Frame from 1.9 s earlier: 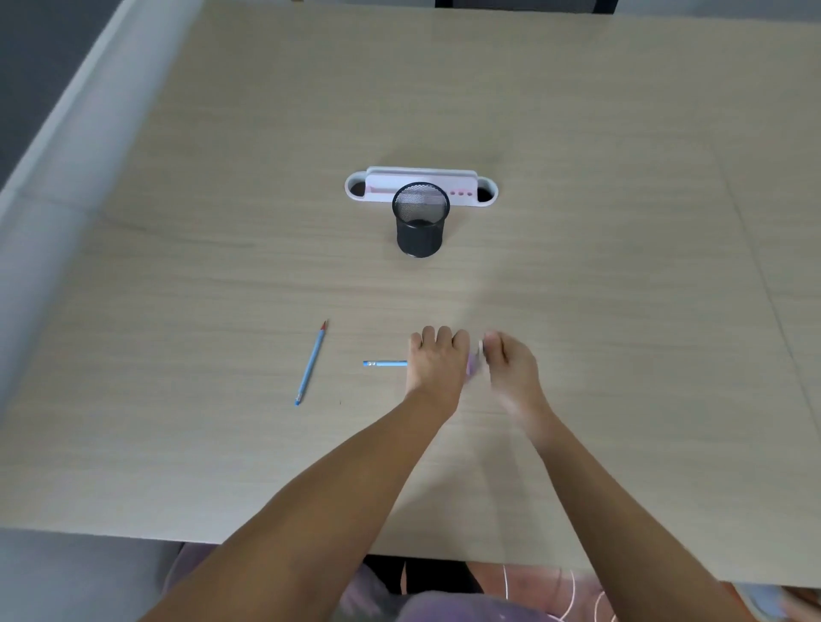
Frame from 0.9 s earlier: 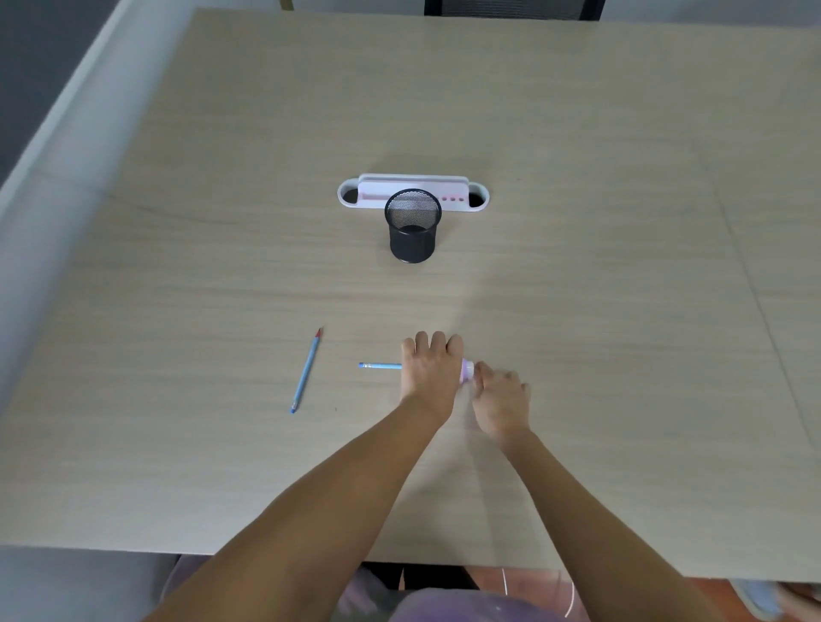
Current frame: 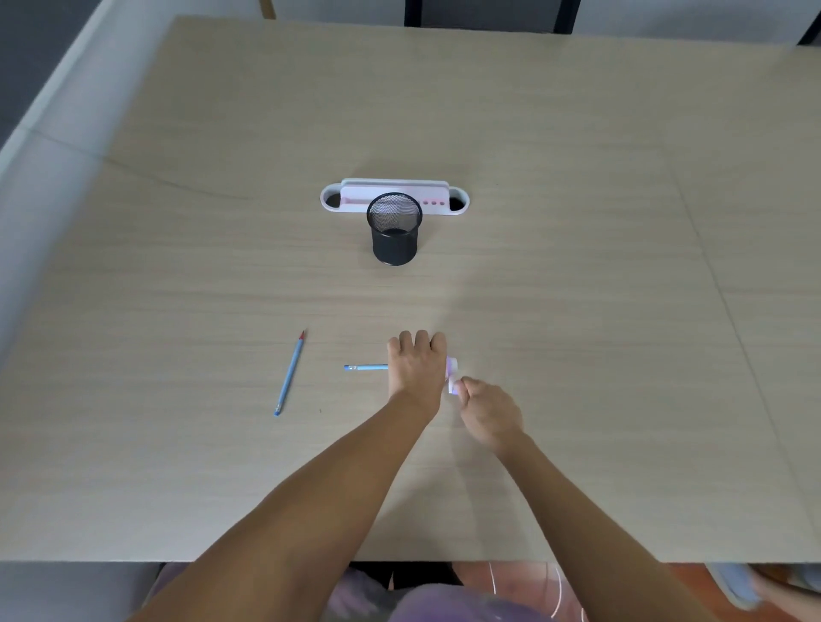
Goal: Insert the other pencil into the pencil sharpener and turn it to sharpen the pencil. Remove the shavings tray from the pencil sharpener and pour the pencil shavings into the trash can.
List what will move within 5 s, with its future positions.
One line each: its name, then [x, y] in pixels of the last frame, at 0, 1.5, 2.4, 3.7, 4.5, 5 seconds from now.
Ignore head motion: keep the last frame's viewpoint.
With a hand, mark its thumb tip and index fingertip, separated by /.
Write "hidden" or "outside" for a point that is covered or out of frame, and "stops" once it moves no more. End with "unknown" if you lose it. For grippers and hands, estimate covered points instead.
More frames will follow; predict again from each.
blue pencil: [381, 367] [344, 357] [261, 365] [274, 366] stops
purple crank pencil sharpener: [445, 369] [432, 367] [432, 366] [430, 363] [435, 357] [435, 357]
pink shavings tray: hidden hidden hidden [387, 373] [156, 526] outside
left hand: [417, 389]/[427, 353] [369, 365]/[347, 372] [260, 378]/[269, 379] [385, 395]/[380, 359] [174, 548]/[135, 533] outside
right hand: [465, 387]/[462, 402] [431, 384]/[432, 352] [429, 383]/[431, 351] [431, 380]/[435, 343] [314, 461]/[316, 428] [103, 588]/[93, 549]

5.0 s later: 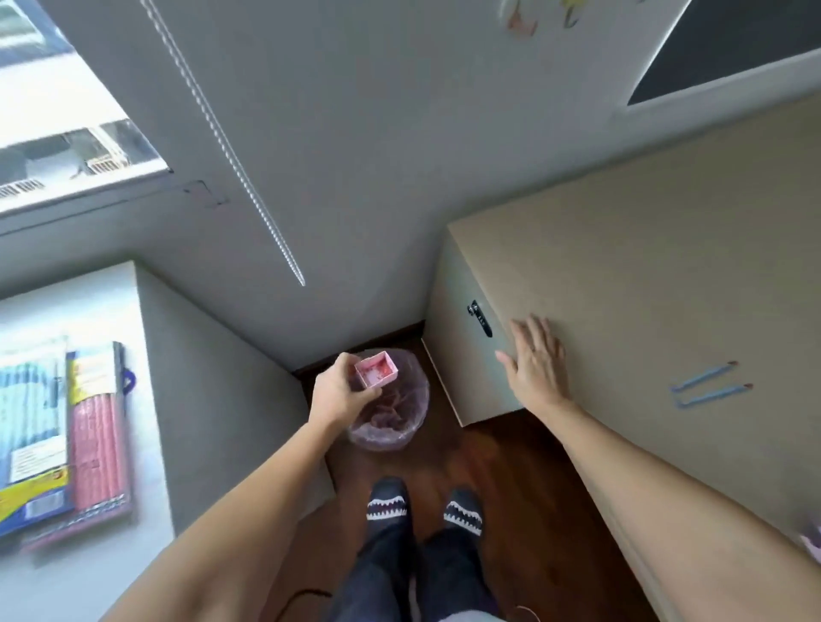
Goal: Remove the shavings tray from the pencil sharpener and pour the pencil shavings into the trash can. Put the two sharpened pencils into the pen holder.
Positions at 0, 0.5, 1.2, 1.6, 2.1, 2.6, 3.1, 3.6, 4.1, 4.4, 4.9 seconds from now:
blue pencil: [704, 376] [704, 376] [704, 376] [704, 376] [704, 376] [704, 376] [704, 376] [704, 376] [709, 373] [691, 370] outside
blue pencil: [715, 395] [715, 395] [715, 395] [715, 395] [715, 395] [715, 395] [715, 395] [715, 395] [715, 395] [709, 398] outside
purple crank pencil sharpener: [812, 540] [812, 540] [812, 540] [812, 540] [812, 540] [812, 540] outside outside outside stops
pink shavings tray: [376, 371] [382, 379] [384, 375] [382, 379] [442, 321] [779, 445] [810, 503] [810, 514] hidden hidden hidden
left hand: [380, 393]/[361, 370] [379, 367]/[380, 384] [377, 365]/[383, 381] [373, 369]/[380, 387] [437, 346]/[437, 317] [744, 459]/[772, 428] [785, 514]/[816, 499] [792, 530]/outside [723, 378]/[701, 359] [702, 358]/[689, 354] outside
right hand: [501, 353]/[514, 329] [482, 339]/[507, 298] [481, 338]/[506, 295] [482, 341]/[506, 297] [546, 326]/[560, 297] outside outside outside [810, 446]/[803, 454] [743, 385]/[757, 406] outside

